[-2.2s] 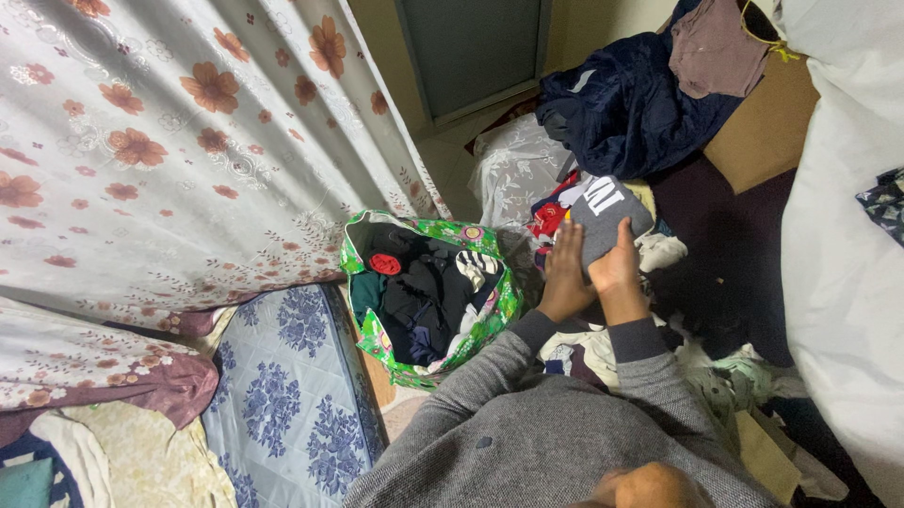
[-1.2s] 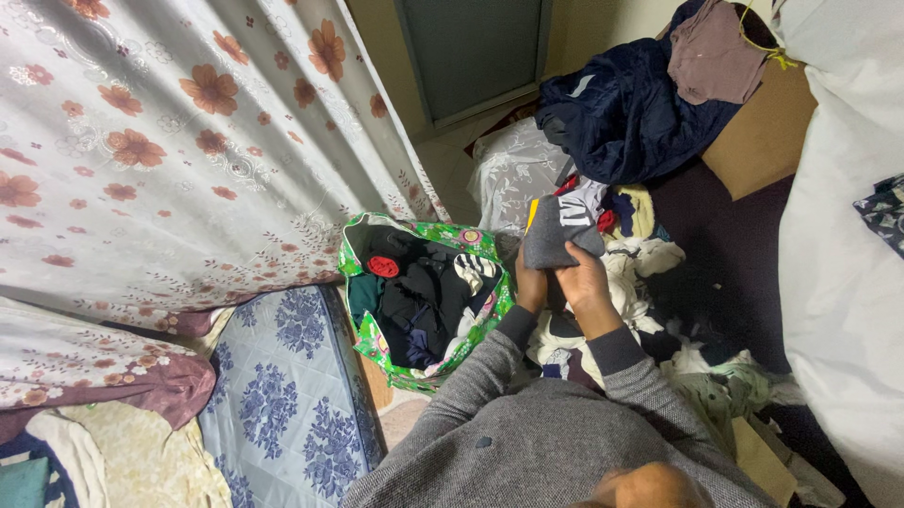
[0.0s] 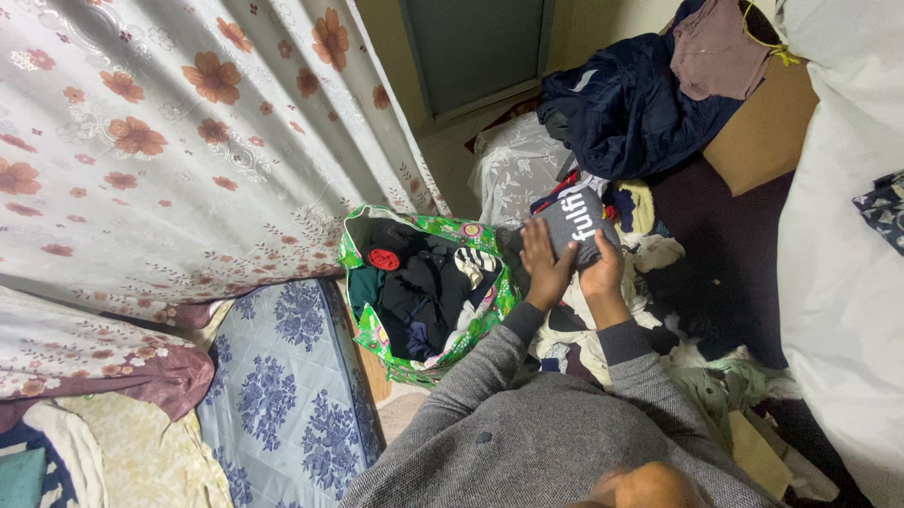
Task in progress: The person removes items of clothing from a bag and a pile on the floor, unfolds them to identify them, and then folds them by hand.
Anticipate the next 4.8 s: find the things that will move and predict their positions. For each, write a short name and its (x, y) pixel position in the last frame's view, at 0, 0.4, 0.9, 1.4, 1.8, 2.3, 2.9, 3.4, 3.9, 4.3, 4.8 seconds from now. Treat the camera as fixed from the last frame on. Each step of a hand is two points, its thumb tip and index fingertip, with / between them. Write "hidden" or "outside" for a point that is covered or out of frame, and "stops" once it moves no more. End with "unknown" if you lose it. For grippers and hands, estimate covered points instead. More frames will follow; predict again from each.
gray garment with white lettering: (575, 226) (562, 232) (544, 236) (537, 231) (529, 234) (522, 252) (485, 277) (477, 281) (491, 279) stops
left hand: (577, 246)/(540, 217) (549, 231)/(535, 226) (540, 236)/(541, 229) (528, 248)/(521, 245) (504, 269)/(500, 273) (436, 304)/(431, 299) (479, 334)/(471, 328) (478, 334)/(476, 332) (483, 337)/(486, 329) (483, 333)/(483, 330) (481, 336)/(479, 334)
right hand: (599, 231)/(595, 216) (597, 235)/(586, 221) (577, 237)/(569, 234) (547, 242)/(548, 231) (539, 238)/(542, 228) (527, 236)/(522, 237) (478, 257)/(476, 259) (438, 297)/(444, 284) (458, 284)/(475, 287) (452, 290)/(458, 262) (455, 290)/(456, 275)

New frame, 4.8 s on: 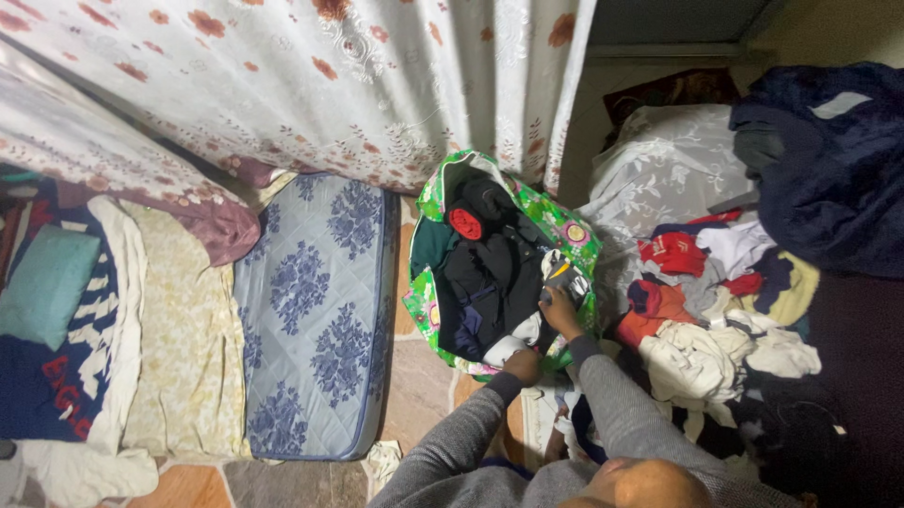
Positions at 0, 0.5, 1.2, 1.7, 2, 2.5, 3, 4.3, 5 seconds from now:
small white cloth: (784, 354) (784, 354) (784, 354) (784, 354) (784, 354) (784, 354) (784, 354) (819, 341) (711, 308)
left hand: (544, 367)/(542, 361) (548, 367)/(542, 359) (579, 376)/(576, 359) (621, 400)/(619, 389) (652, 416)/(648, 405) (690, 434)/(684, 420) (661, 414)/(656, 402) (659, 400)/(646, 394) (716, 320)/(711, 321)
right hand: (535, 297)/(543, 279) (555, 296)/(561, 282) (587, 319)/(586, 304) (645, 342)/(641, 329) (692, 359)/(686, 347) (763, 385)/(759, 372) (797, 371)/(799, 367) (859, 351)/(855, 334) (814, 381)/(780, 347)

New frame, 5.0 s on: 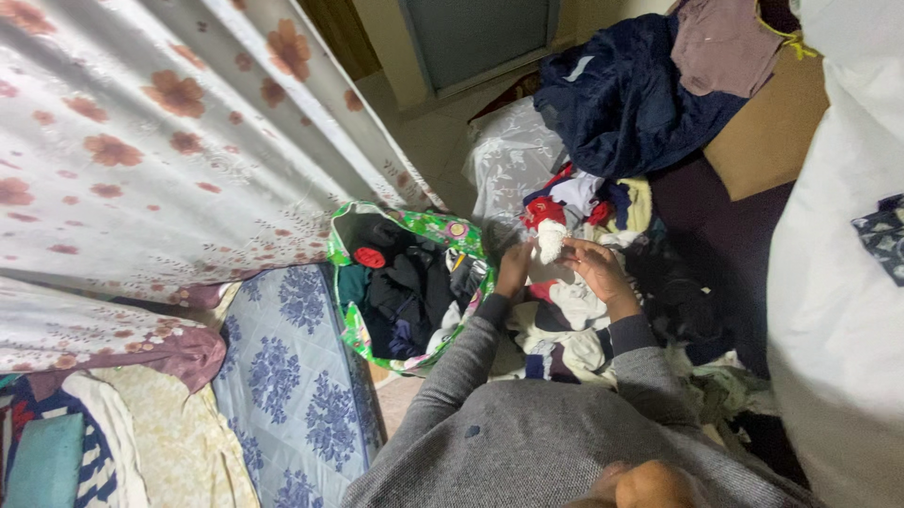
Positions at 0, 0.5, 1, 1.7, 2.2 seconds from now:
small white cloth: (549, 240) (520, 278) (529, 301) (531, 287) (523, 302)
left hand: (531, 242)/(533, 246) (522, 261)/(524, 261) (520, 281)/(520, 270) (505, 260)/(507, 254) (523, 272)/(524, 264)
right hand: (584, 252)/(567, 241) (538, 277)/(542, 256) (523, 283)/(534, 270) (539, 271)/(541, 263) (522, 280)/(525, 274)

